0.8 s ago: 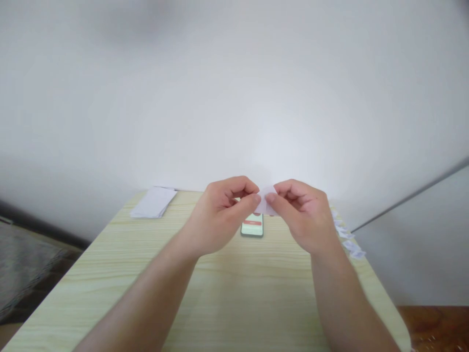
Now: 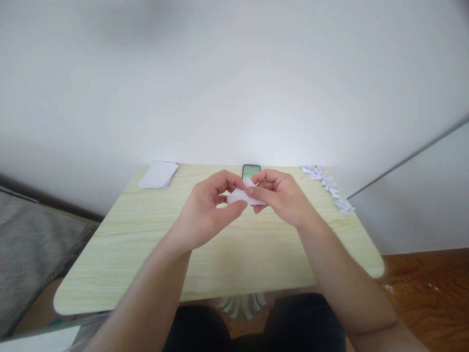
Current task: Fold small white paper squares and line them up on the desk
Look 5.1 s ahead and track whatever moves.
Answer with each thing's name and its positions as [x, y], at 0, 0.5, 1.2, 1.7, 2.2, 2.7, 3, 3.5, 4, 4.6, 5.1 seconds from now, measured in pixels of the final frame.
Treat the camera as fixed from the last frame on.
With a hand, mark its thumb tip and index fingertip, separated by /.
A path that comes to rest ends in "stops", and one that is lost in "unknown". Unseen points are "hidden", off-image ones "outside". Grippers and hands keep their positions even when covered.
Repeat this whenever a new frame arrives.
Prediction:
small white folded paper: [246, 195] [251, 269] [250, 289] [250, 265] [249, 265] [249, 263] [249, 264] stops
left hand: [246, 201]/[247, 190] [257, 281]/[254, 267] [250, 305]/[250, 289] [243, 279]/[247, 275] [244, 277]/[249, 269] [245, 275]/[250, 269] [244, 274]/[249, 272] [241, 273]/[243, 271] [240, 270]/[240, 272] [243, 263]/[238, 268] [240, 265]/[244, 262]
right hand: [247, 189]/[250, 187] [258, 268]/[262, 258] [256, 306]/[252, 288] [257, 278]/[253, 272] [256, 278]/[252, 273] [256, 273]/[253, 271] [254, 274]/[252, 271] [254, 273]/[256, 272] [255, 268]/[260, 272] [254, 266]/[259, 269] [262, 270]/[258, 262]

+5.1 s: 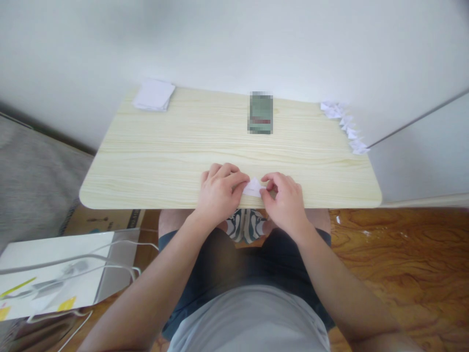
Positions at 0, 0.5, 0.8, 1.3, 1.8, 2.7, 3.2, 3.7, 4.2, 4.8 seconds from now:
small white folded paper: [254, 187] [251, 188] [252, 196] [252, 204] [254, 200] [256, 193] [257, 191] [256, 189] [258, 192] [257, 188]
left hand: [244, 184]/[249, 182] [245, 186]/[251, 185] [244, 197]/[251, 197] [246, 209]/[249, 206] [248, 194]/[250, 194] [250, 194]/[249, 188] [253, 193]/[248, 192] [249, 190]/[244, 189] [257, 195]/[255, 189] [255, 186]/[256, 188]
right hand: [265, 190]/[262, 183] [263, 200]/[252, 194] [264, 207]/[255, 199] [261, 207]/[258, 205] [264, 197]/[262, 196] [267, 193]/[265, 190] [265, 187]/[263, 186] [265, 187]/[259, 183] [263, 192]/[262, 189] [261, 187]/[260, 185]

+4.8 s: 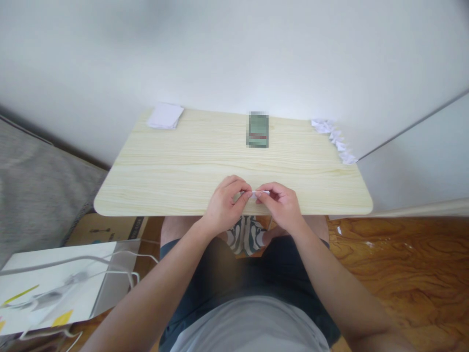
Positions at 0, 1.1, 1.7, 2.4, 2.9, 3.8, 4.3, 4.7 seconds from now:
small white folded paper: [254, 195] [253, 193] [249, 190] [249, 189] [248, 182] [251, 184] [261, 180] [266, 183]
left hand: [252, 193]/[254, 195] [248, 190]/[247, 193] [241, 185]/[237, 190] [242, 184]/[239, 189] [246, 189]/[248, 187] [247, 188]/[249, 186] [256, 188]/[256, 179] [263, 189]/[265, 180]
right hand: [257, 193]/[257, 192] [262, 189]/[259, 191] [259, 192]/[259, 194] [261, 188]/[260, 191] [262, 185]/[259, 188] [257, 191]/[258, 190] [264, 184]/[260, 185] [268, 183]/[264, 184]

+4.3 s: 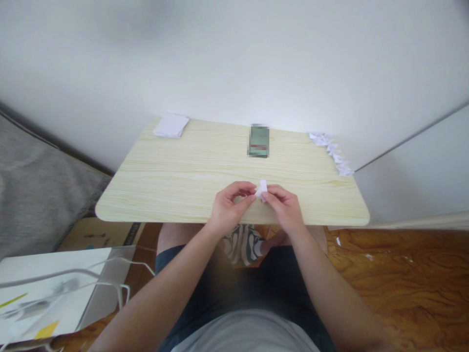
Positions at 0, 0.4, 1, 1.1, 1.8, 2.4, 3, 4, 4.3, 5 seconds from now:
small white folded paper: [261, 190] [265, 193] [262, 191] [262, 191] [260, 195] [258, 204] [259, 202] [262, 208] stops
left hand: [256, 197]/[256, 189] [263, 199]/[265, 191] [260, 196]/[262, 187] [260, 196]/[262, 188] [256, 194]/[257, 192] [256, 197]/[258, 195] [257, 206]/[261, 202] [256, 209]/[261, 211] [256, 211]/[261, 213] [257, 206]/[257, 204]
right hand: [264, 194]/[260, 195] [267, 193]/[264, 194] [264, 196]/[260, 190] [264, 196]/[260, 190] [264, 196]/[267, 188] [260, 202]/[261, 205] [262, 200]/[263, 203] [262, 210]/[261, 210] [263, 212]/[264, 210] [260, 213]/[265, 210]

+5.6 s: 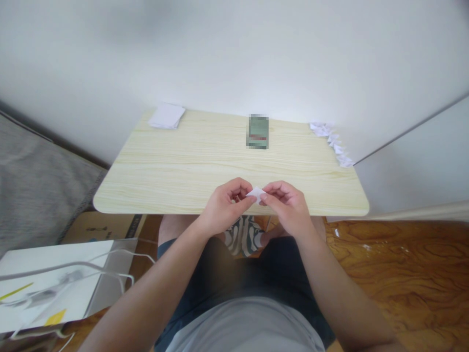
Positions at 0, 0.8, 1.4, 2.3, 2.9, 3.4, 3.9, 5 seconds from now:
small white folded paper: [257, 195] [258, 198] [259, 203] [258, 200] [260, 200] [256, 208] [260, 190] [256, 195]
left hand: [256, 198]/[253, 196] [257, 199]/[259, 193] [254, 199]/[257, 200] [254, 192]/[253, 196] [254, 197]/[252, 199] [252, 197]/[250, 202] [257, 192]/[254, 199] [256, 188]/[255, 194]
right hand: [262, 195]/[264, 192] [262, 197]/[262, 191] [260, 197]/[262, 194] [263, 197]/[266, 194] [267, 193]/[264, 189] [260, 203]/[260, 206] [268, 190]/[269, 201] [254, 199]/[258, 207]

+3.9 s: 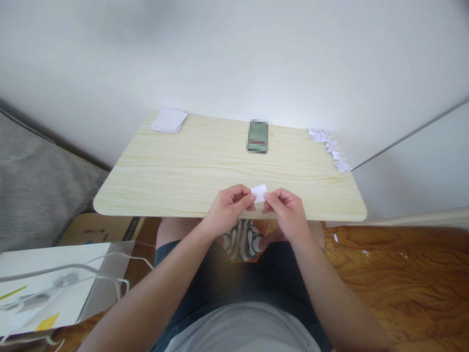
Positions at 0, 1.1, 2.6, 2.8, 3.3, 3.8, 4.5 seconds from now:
small white folded paper: [259, 194] [255, 199] [250, 200] stops
left hand: [256, 196]/[253, 203] [255, 192]/[254, 198] [244, 205]/[249, 198] [245, 205]/[250, 201] [245, 205]/[245, 205] [245, 200]/[243, 203] [246, 199]/[243, 203]
right hand: [267, 194]/[268, 205] [253, 202]/[257, 211] [259, 202]/[256, 198] [258, 204]/[254, 202] [257, 205]/[256, 205] [258, 201]/[261, 206] [254, 199]/[257, 203]

